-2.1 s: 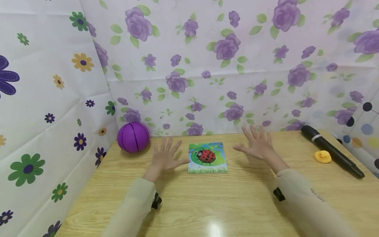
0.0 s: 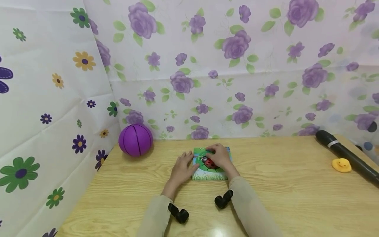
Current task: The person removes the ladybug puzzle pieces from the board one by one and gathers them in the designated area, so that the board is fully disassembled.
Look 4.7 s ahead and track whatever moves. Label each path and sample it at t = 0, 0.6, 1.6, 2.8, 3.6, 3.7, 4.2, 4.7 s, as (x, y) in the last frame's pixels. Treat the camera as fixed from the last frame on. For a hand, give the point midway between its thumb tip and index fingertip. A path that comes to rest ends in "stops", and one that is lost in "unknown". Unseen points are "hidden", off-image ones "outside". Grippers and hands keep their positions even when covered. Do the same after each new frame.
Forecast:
green corner puzzle piece with ladybug antenna: (201, 153) (200, 153) (201, 153) (210, 144) (230, 141) (235, 141) (249, 147) (247, 152)
right hand: (203, 151) (202, 152) (201, 150) (211, 139) (231, 134) (236, 134) (249, 140) (247, 145)

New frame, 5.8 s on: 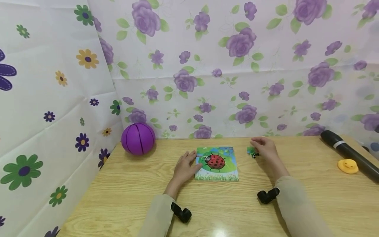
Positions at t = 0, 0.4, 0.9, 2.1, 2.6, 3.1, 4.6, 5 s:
right hand: (247, 139) (226, 141) (217, 147) stops

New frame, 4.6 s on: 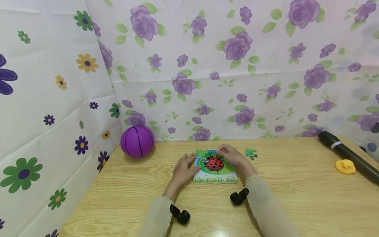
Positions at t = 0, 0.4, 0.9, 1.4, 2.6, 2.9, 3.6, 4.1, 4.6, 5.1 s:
blue, green and red edge puzzle piece: (213, 153) (214, 153) (214, 151) (216, 149) (262, 148) (264, 151) (265, 154) stops
right hand: (214, 151) (215, 151) (215, 150) (217, 144) (263, 144) (264, 147) (266, 151) (267, 150) (259, 142) (231, 147)

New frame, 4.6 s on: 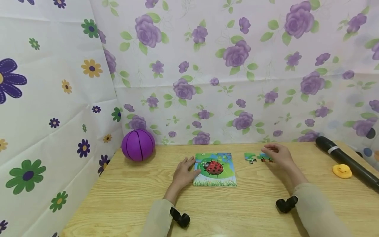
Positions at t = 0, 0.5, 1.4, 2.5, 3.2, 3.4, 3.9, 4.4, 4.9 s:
blue corner puzzle piece: (226, 158) (226, 158) (224, 157) (224, 158) (224, 157) (224, 156) (225, 154) (237, 147) (264, 145)
right hand: (258, 146) (231, 150) (221, 157) (222, 158) (222, 156) (222, 154) (223, 151) (236, 142) (262, 141)

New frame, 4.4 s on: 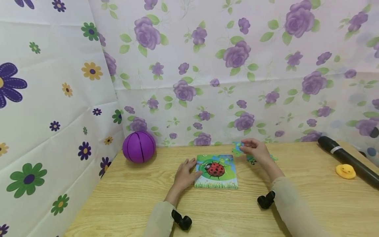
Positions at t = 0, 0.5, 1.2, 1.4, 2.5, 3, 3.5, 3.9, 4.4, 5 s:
blue corner puzzle piece: (238, 148) (265, 146) (283, 155) (285, 157) stops
right hand: (237, 143) (264, 141) (279, 148) (281, 149) (282, 147) (252, 142) (220, 150) (208, 160) (206, 165) (205, 168)

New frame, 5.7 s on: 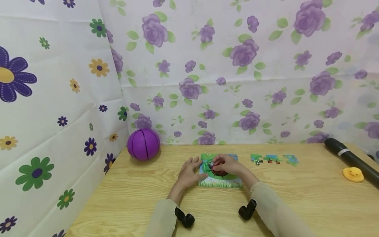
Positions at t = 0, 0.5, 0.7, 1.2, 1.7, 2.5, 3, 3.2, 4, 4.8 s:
green puzzle piece with ladybug head: (208, 167) (208, 167) (208, 166) (215, 158) (241, 158) (258, 166) (258, 167) (258, 167) (259, 168) hidden
right hand: (210, 163) (208, 162) (209, 160) (219, 153) (242, 153) (258, 162) (258, 164) (259, 165) (260, 167) (233, 161)

